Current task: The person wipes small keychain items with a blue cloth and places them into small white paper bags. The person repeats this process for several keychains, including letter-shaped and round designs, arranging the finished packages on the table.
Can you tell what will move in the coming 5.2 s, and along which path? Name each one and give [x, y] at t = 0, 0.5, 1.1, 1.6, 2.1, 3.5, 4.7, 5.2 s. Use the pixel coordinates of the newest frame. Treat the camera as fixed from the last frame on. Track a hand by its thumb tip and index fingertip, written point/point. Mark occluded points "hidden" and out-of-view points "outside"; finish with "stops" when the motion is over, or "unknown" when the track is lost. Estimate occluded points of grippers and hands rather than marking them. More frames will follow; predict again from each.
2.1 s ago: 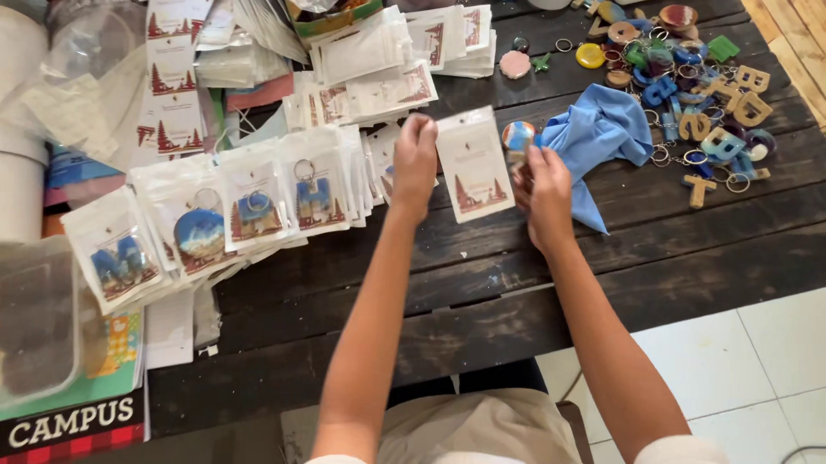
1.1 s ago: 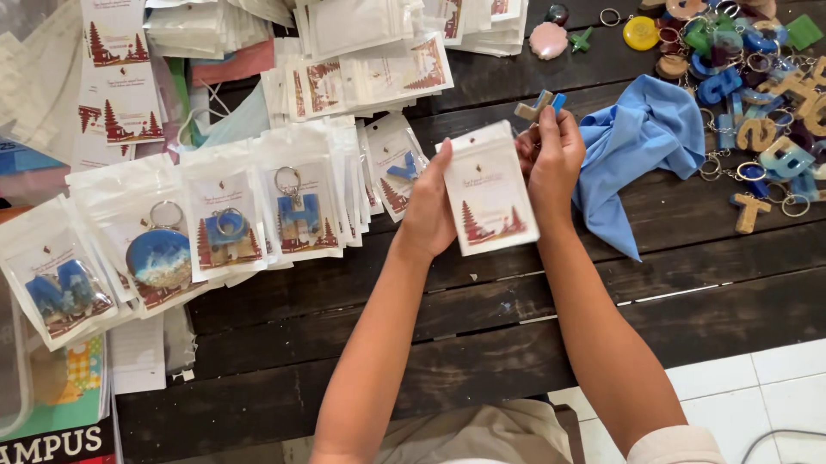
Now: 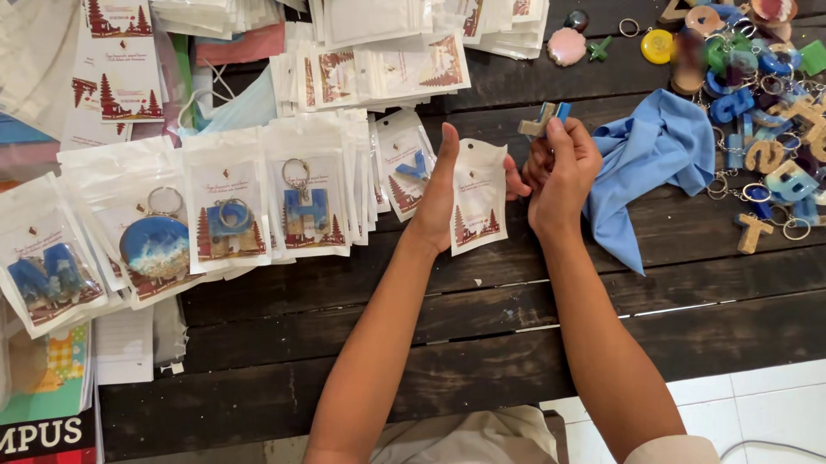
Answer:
white printed packaging pouch: [478, 196] [479, 202] [483, 206] [482, 208] stops
blue and tan letter T keychain: [546, 119] [530, 114] [518, 125] [510, 142] [509, 151] [503, 171] [500, 202] [497, 202]
left hand: [447, 125]/[520, 162] [434, 128]/[525, 175] [457, 133]/[533, 182] [465, 129]/[535, 172] [459, 132]/[532, 172] [471, 138]/[533, 190] [473, 134]/[532, 187] [469, 131]/[529, 194]
right hand: [555, 122]/[545, 135] [541, 124]/[525, 119] [532, 129]/[527, 124] [522, 141]/[515, 135] [512, 155]/[515, 143] [516, 165]/[515, 163] [516, 152]/[517, 195] [529, 150]/[521, 132]

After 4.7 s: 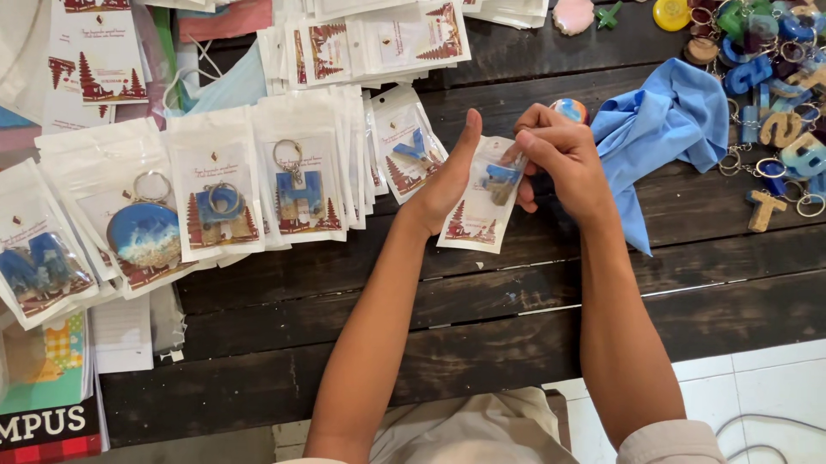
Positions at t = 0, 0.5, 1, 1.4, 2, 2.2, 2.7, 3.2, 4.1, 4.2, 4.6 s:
blue and tan letter T keychain: [502, 182] [499, 182] [497, 180] [496, 189] [496, 192] [496, 191] [495, 187] [492, 195] [483, 211] stops
left hand: [473, 111]/[535, 166] [469, 107]/[533, 173] [468, 110]/[529, 174] [469, 111]/[531, 174] [474, 113]/[531, 180] [473, 113]/[532, 182] [465, 110]/[533, 175] [470, 111]/[530, 179] [483, 117]/[541, 156] [483, 119]/[536, 148] [464, 121]/[514, 147]
right hand: [519, 128]/[520, 174] [532, 126]/[524, 107] [514, 127]/[509, 128] [515, 136]/[517, 140] [503, 148]/[508, 163] [504, 145]/[502, 164] [540, 114]/[522, 164] [531, 122]/[516, 171] [511, 148]/[489, 190] [507, 153]/[489, 198] [504, 161]/[498, 206]

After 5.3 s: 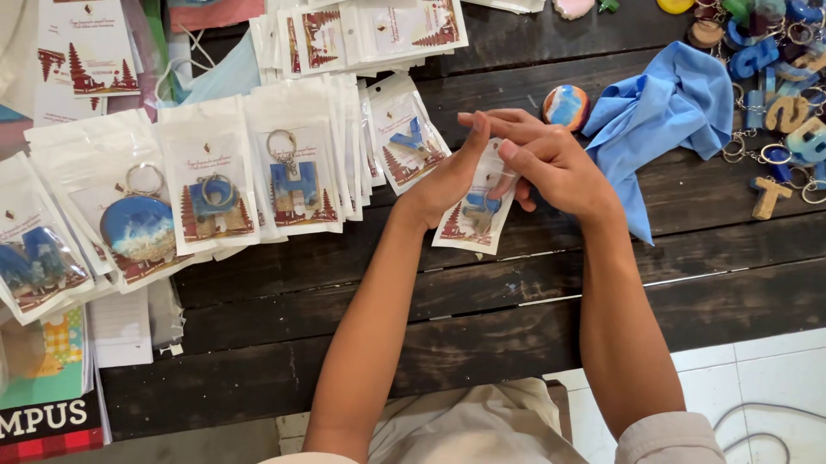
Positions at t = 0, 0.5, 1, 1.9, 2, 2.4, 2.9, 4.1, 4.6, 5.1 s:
white printed packaging pouch: [476, 197] [474, 158] [485, 158] [490, 152] [493, 148] [498, 143] [489, 147] [483, 115] [471, 100] [406, 134]
blue and tan letter T keychain: [480, 210] [475, 173] [480, 171] [487, 166] [490, 162] [495, 158] [487, 162] [484, 131] [466, 113] [405, 145]
left hand: [470, 113]/[533, 148] [471, 110]/[506, 110] [483, 107]/[500, 122] [486, 106]/[490, 95] [490, 107]/[491, 107] [485, 103]/[496, 109] [462, 107]/[474, 123] [423, 94]/[454, 113] [581, 365]/[567, 386] [574, 354]/[560, 376]
right hand: [498, 147]/[495, 200] [518, 109]/[512, 63] [488, 118]/[488, 108] [501, 110]/[508, 140] [508, 107]/[511, 131] [511, 95]/[502, 105] [508, 100]/[507, 124] [499, 129]/[504, 144] [500, 107]/[500, 120] [420, 133]/[445, 156]

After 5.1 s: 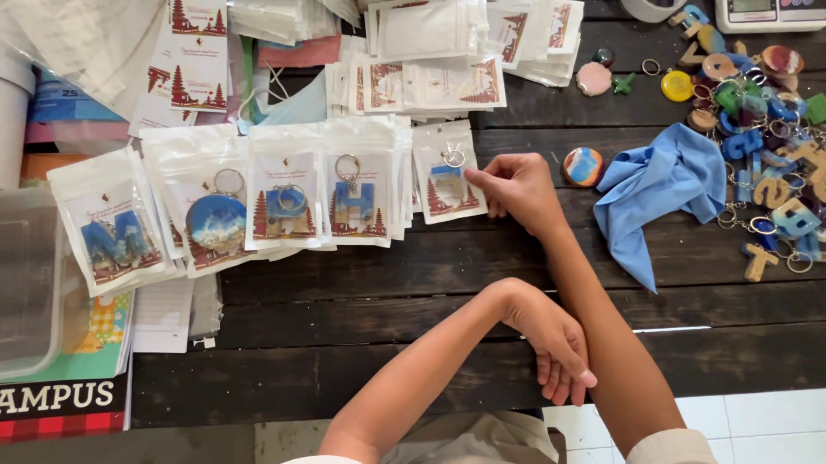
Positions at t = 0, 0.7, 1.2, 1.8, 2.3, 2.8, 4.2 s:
white printed packaging pouch: [454, 85] [454, 85] [525, 95] [522, 196] [545, 218] [529, 233] [529, 233]
blue cloth: [657, 188] [657, 188] [657, 188] [657, 188] [668, 184] [755, 335] [572, 254]
blue and tan letter T keychain: [759, 262] [759, 262] [759, 262] [759, 262] [759, 262] [759, 262] [524, 171]
left hand: [592, 382]/[574, 406] [595, 374]/[577, 398] [594, 334]/[590, 354] [507, 173]/[539, 145] [565, 205]/[545, 187] [562, 202]/[545, 152] [537, 179]/[534, 161]
right hand: [464, 171]/[484, 193] [498, 98]/[497, 140] [569, 101]/[562, 119] [559, 245]/[550, 260] [601, 236]/[638, 200] [788, 254]/[796, 266] [578, 191]/[561, 173]

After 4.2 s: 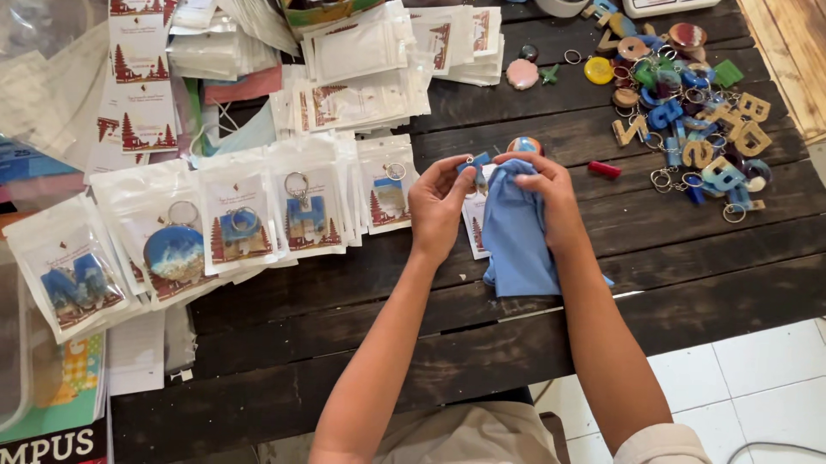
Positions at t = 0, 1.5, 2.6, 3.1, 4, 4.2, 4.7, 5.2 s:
blue and tan letter T keychain: [475, 168] [492, 177] [493, 179] [487, 175] [480, 167] [488, 173] [492, 175] hidden
left hand: [474, 170]/[470, 154] [469, 173]/[478, 160] [472, 177]/[482, 163] [463, 172]/[478, 163] [478, 172]/[483, 161] [486, 182]/[488, 162] [486, 187]/[493, 172] [483, 198]/[497, 180]
right hand: [512, 175]/[496, 161] [486, 200]/[493, 182] [484, 201]/[493, 187] [493, 190]/[497, 180] [504, 177]/[506, 183] [504, 173]/[504, 167] [501, 179]/[507, 179] [495, 185]/[513, 193]

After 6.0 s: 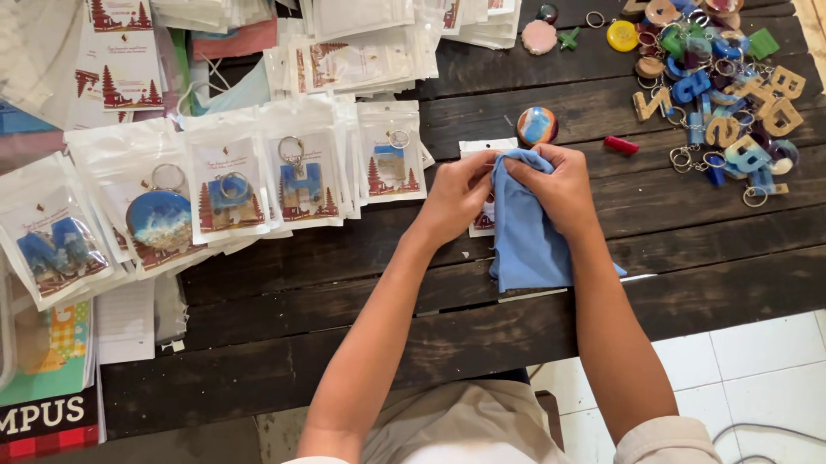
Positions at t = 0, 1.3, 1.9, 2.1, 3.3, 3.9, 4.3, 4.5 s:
blue cloth: [529, 228] [535, 226] [672, 184] [689, 182] stops
left hand: [494, 170]/[510, 156] [496, 166]/[509, 154] [495, 155]/[506, 147] [494, 153]/[504, 136] [496, 159]/[494, 142] [497, 162]/[490, 152] stops
right hand: [508, 162]/[523, 170] [511, 156]/[516, 162] [771, 170]/[807, 152] [788, 151]/outside [522, 156]/[510, 138] [521, 154]/[511, 135] [515, 160]/[511, 138] [517, 163]/[516, 144]

